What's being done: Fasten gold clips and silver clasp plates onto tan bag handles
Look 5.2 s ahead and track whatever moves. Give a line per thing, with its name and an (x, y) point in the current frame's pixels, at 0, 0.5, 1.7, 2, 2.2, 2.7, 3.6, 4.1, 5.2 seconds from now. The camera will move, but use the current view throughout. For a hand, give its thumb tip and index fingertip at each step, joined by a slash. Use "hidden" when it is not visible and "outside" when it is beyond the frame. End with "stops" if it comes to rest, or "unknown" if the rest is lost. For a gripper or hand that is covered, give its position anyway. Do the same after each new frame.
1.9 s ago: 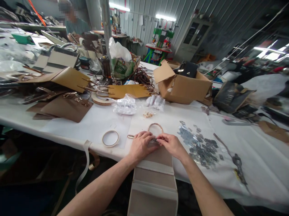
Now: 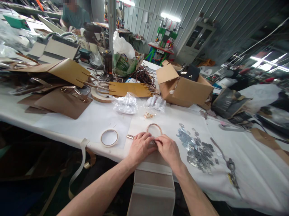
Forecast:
tan bag panel with handle: (153, 177) (153, 177) (153, 177) (155, 167) stops
silver clasp plate: hidden hidden (185, 145) (190, 142) (187, 143) (169, 139) (170, 141) (168, 140) (164, 140)
left hand: (155, 149)/(155, 139) (154, 147)/(154, 138) (156, 146)/(158, 138) (167, 147)/(165, 140) (167, 145)/(164, 140) (167, 146)/(166, 140) (167, 145)/(165, 143) (168, 142)/(164, 144) (167, 145)/(165, 140)
right hand: (157, 141)/(154, 142) (187, 144)/(182, 139) (186, 145)/(185, 144) (190, 142)/(189, 141) (187, 144)/(188, 142) (172, 140)/(171, 139) (173, 141)/(172, 141) (170, 142)/(169, 140) (167, 139)/(165, 139)

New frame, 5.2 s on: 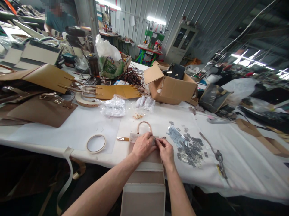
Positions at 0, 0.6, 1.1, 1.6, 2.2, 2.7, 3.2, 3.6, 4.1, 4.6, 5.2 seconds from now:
silver clasp plate: hidden hidden hidden hidden hidden hidden (176, 137) (138, 138) (130, 142) stops
left hand: (157, 145)/(154, 140) (155, 145)/(155, 140) (154, 145)/(155, 139) (156, 145)/(156, 138) (155, 147)/(157, 139) (134, 146)/(134, 137) (135, 144)/(135, 142) (134, 143)/(133, 145) (134, 147)/(133, 138) stops
right hand: (156, 140)/(155, 140) (156, 139)/(156, 140) (156, 140)/(156, 138) (176, 137)/(173, 135) (176, 142)/(176, 143) (175, 144)/(174, 143) (176, 136)/(177, 135) (139, 137)/(140, 137) (134, 140)/(134, 141) (133, 138)/(133, 139) (159, 140)/(159, 134)

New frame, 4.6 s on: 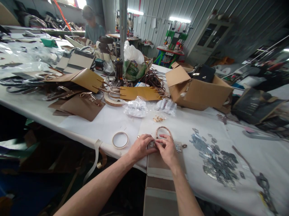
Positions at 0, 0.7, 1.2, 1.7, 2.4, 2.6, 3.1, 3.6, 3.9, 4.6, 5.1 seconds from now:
dark metal hand tool: (265, 189) (265, 189) (265, 185) (283, 181) (203, 155) (200, 154) (183, 142) (195, 142) (190, 138) (197, 146) (189, 146)
left hand: (156, 150)/(155, 142) (156, 148)/(156, 141) (169, 159)/(175, 151) (177, 162)/(177, 153) stops
right hand: (156, 141)/(155, 142) (187, 148)/(187, 142) (257, 182)/(262, 186) (282, 177)/(273, 180) (204, 144)/(199, 155) (202, 144)/(195, 156) (179, 134)/(175, 142) (206, 131)/(199, 141) (192, 124)/(189, 135) (197, 135)/(195, 146) (189, 135)/(189, 146)

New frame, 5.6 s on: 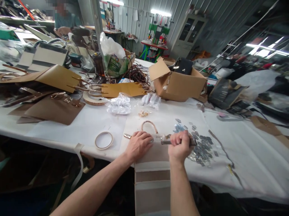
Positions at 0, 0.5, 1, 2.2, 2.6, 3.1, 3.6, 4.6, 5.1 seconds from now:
dark metal hand tool: (179, 142) (170, 145) (166, 144) (158, 134) (158, 135) (161, 145) (163, 142) (168, 135) (173, 140)
left hand: (153, 145)/(154, 139) (150, 142)/(152, 139) (150, 141)/(150, 139) (150, 142)/(150, 141) (151, 144)/(150, 141) (151, 147)/(150, 141) (149, 146)/(149, 143) (152, 148)/(149, 140) (150, 150)/(147, 137)
right hand: (187, 131)/(183, 141) (170, 136)/(169, 146) (167, 135)/(165, 145) (154, 125)/(157, 135) (160, 127)/(162, 138) (160, 136)/(162, 147) unknown

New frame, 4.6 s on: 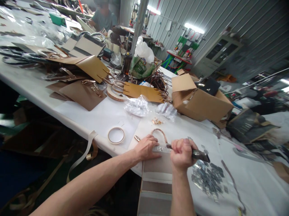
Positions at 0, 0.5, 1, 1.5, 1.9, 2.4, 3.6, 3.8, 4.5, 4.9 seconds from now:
dark metal hand tool: (188, 152) (191, 158) (170, 158) (167, 157) (176, 160) (170, 159) (169, 160) (168, 161) (160, 155) (158, 155)
silver clasp plate: (159, 149) (159, 149) (159, 149) (157, 147) (155, 146) (152, 144) hidden hidden (148, 148) (148, 148)
left hand: (161, 158)/(159, 149) (159, 159)/(159, 145) (149, 156)/(153, 145) (148, 154)/(152, 150) (148, 152)/(150, 150) (154, 145)/(154, 143) (150, 145)/(150, 147) (150, 145)/(150, 147) (150, 146)/(149, 146) (150, 145)/(150, 144)
right hand: (180, 139)/(179, 151) (189, 148)/(189, 160) (173, 147)/(170, 159) (170, 147)/(168, 158) (177, 147)/(176, 160) (163, 147)/(163, 148) (166, 147)/(165, 151) (163, 148)/(164, 151) (151, 149)/(153, 149) (151, 148)/(154, 149)

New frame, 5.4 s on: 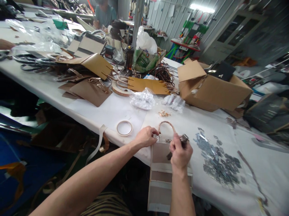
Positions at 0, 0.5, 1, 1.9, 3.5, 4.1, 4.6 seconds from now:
dark metal hand tool: (170, 144) (174, 144) (168, 136) (182, 137) hidden hidden hidden
left hand: (155, 139)/(158, 135) (154, 139)/(157, 136) (155, 143)/(157, 136) (156, 146)/(157, 137) (120, 141)/(125, 133) (123, 137)/(129, 135) (127, 139)/(128, 138)

